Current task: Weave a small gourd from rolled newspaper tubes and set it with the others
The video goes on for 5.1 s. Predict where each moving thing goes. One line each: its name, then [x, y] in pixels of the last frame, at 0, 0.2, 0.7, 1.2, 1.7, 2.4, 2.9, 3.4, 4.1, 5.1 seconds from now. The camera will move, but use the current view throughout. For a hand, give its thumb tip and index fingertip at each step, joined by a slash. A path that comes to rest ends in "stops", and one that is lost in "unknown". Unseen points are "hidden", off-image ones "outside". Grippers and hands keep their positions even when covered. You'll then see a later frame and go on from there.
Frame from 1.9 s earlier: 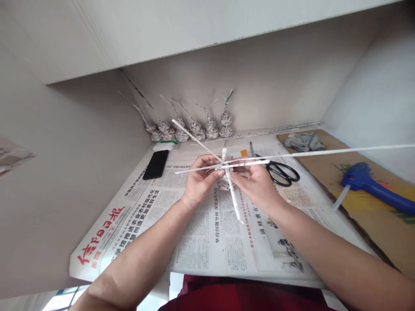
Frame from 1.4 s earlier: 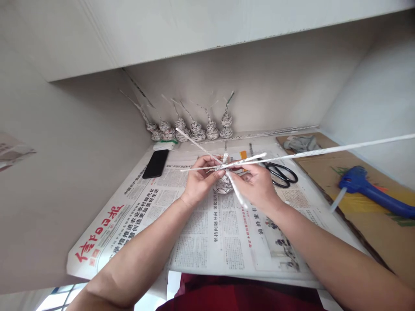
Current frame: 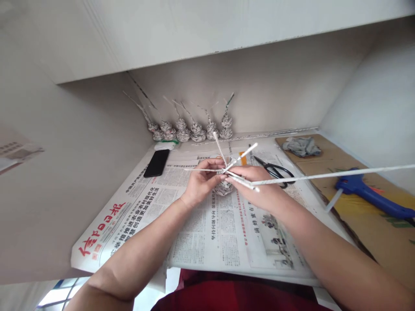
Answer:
woven newspaper gourd with long loose tubes: [223, 185] [220, 182] [220, 180] [218, 179] [216, 181] [214, 180] [217, 183] [217, 182] [225, 188] [226, 186]
left hand: [228, 177]/[223, 164] [225, 173]/[220, 162] [223, 170]/[216, 162] [221, 168]/[216, 163] [221, 166]/[216, 166] [213, 161]/[211, 163] [220, 166]/[218, 165] [217, 164]/[215, 165] [225, 172]/[225, 167] [226, 173]/[217, 175]
right hand: [226, 178]/[225, 181] [224, 172]/[223, 170] [227, 168]/[225, 164] [228, 164]/[228, 166] [224, 168]/[225, 170] [223, 166]/[223, 181] [220, 165]/[222, 162] [222, 171]/[223, 169] [226, 167]/[229, 167] [227, 172]/[226, 163]

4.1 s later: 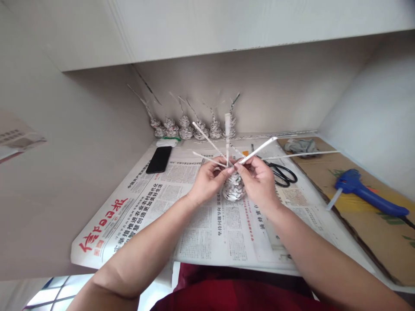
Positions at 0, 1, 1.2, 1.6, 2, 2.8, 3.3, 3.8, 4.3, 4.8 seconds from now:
left hand: [234, 169]/[233, 165] [235, 171]/[226, 172] [234, 171]/[226, 173] [236, 174]/[227, 172] [235, 173]/[226, 173] [235, 172]/[228, 171] [236, 173]/[232, 171] [236, 173]/[237, 172] stops
right hand: [235, 165]/[237, 165] [235, 170]/[234, 161] [235, 171]/[235, 167] [237, 170]/[236, 168] [237, 168]/[240, 169] [240, 165]/[239, 166] [239, 162]/[240, 162] [242, 166]/[239, 164] [239, 170]/[237, 171] [243, 170]/[243, 163]

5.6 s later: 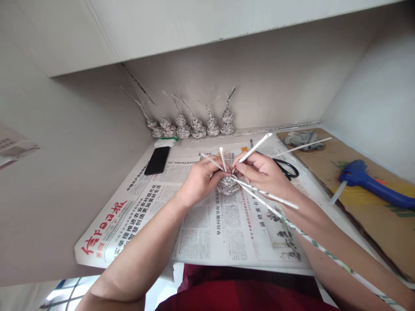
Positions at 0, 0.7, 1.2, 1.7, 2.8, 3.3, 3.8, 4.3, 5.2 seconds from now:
woven newspaper gourd with long loose tubes: [228, 184] [227, 185] [227, 183] [228, 180] [231, 182] [229, 183] [232, 184] [229, 184] [234, 197]
left hand: [230, 173]/[232, 174] [233, 177]/[226, 168] [230, 173]/[225, 171] [228, 166]/[220, 167] [227, 166]/[223, 169] [227, 165]/[226, 166] [231, 169]/[227, 171] [223, 167]/[223, 168] [235, 182]/[228, 173]
right hand: [235, 164]/[233, 166] [233, 168]/[228, 169] [234, 168]/[228, 166] [231, 166]/[227, 165] [229, 167]/[229, 167] [228, 168]/[229, 167] [230, 163]/[233, 162] [226, 168]/[229, 168] [231, 166]/[236, 169]

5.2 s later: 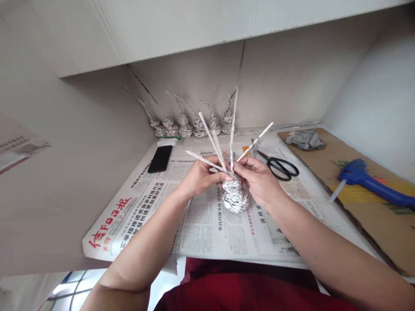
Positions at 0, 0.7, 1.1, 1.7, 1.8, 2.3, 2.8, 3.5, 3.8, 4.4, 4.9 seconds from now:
woven newspaper gourd with long loose tubes: [235, 194] [237, 196] [238, 197] [238, 199] [238, 198] [238, 198] [239, 194] [239, 193] [238, 192] [234, 185] [230, 186]
left hand: [236, 179]/[230, 172] [241, 184]/[234, 179] [241, 183]/[234, 178] [243, 183]/[234, 179] [243, 183]/[233, 178] [240, 183]/[229, 169] [241, 187]/[230, 182] [240, 185]/[228, 180] [240, 183]/[225, 178] [235, 172]/[219, 171] [233, 170]/[220, 167]
right hand: [233, 164]/[237, 167] [234, 161]/[235, 164] [233, 165]/[237, 169] [232, 166]/[235, 168] [233, 166]/[233, 166] [231, 172]/[234, 161] [229, 166]/[235, 177] [232, 165]/[236, 170] [230, 166]/[235, 172] [233, 164]/[233, 166] [232, 164]/[234, 166]

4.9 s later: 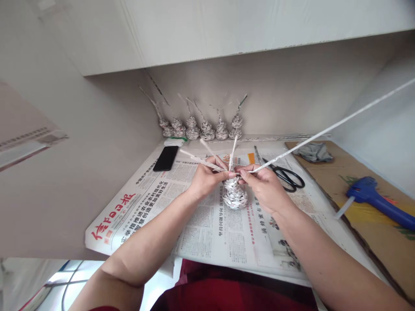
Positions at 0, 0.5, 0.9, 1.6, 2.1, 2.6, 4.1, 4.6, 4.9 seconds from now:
woven newspaper gourd with long loose tubes: [235, 192] [236, 193] [236, 193] [226, 184] [229, 185] [228, 185] [231, 183] [228, 186] [228, 187]
left hand: [238, 176]/[225, 172] [237, 178]/[233, 168] [239, 180]/[231, 172] [234, 180]/[230, 177] [237, 183]/[234, 176] [237, 184]/[236, 177] [244, 186]/[232, 181] [238, 181]/[226, 176] [237, 184]/[226, 176]
right hand: [239, 170]/[240, 172] [242, 169]/[244, 171] [241, 170]/[243, 172] [238, 176]/[244, 176] [240, 179]/[234, 179] [239, 177]/[236, 179] [254, 170]/[255, 168] [288, 184]/[285, 178] [288, 183]/[287, 178]

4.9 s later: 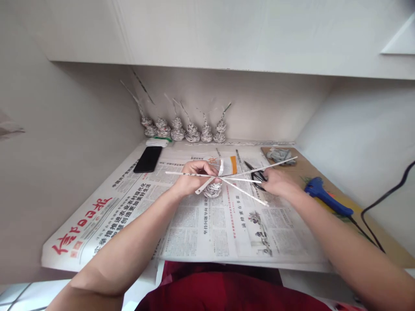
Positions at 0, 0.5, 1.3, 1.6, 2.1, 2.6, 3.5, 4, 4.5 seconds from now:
black scissors: [258, 177] [274, 221] [254, 202] [249, 198] [255, 199] [264, 219] [259, 233] stops
left hand: [222, 185]/[212, 178] [222, 188]/[212, 182] [221, 189]/[213, 183] [221, 189]/[213, 183] [221, 190]/[213, 182] [221, 186]/[211, 179] [224, 187]/[217, 181] [224, 188]/[217, 181] [223, 191]/[216, 186]
right hand: [263, 183]/[262, 178] [272, 234]/[270, 231] unknown

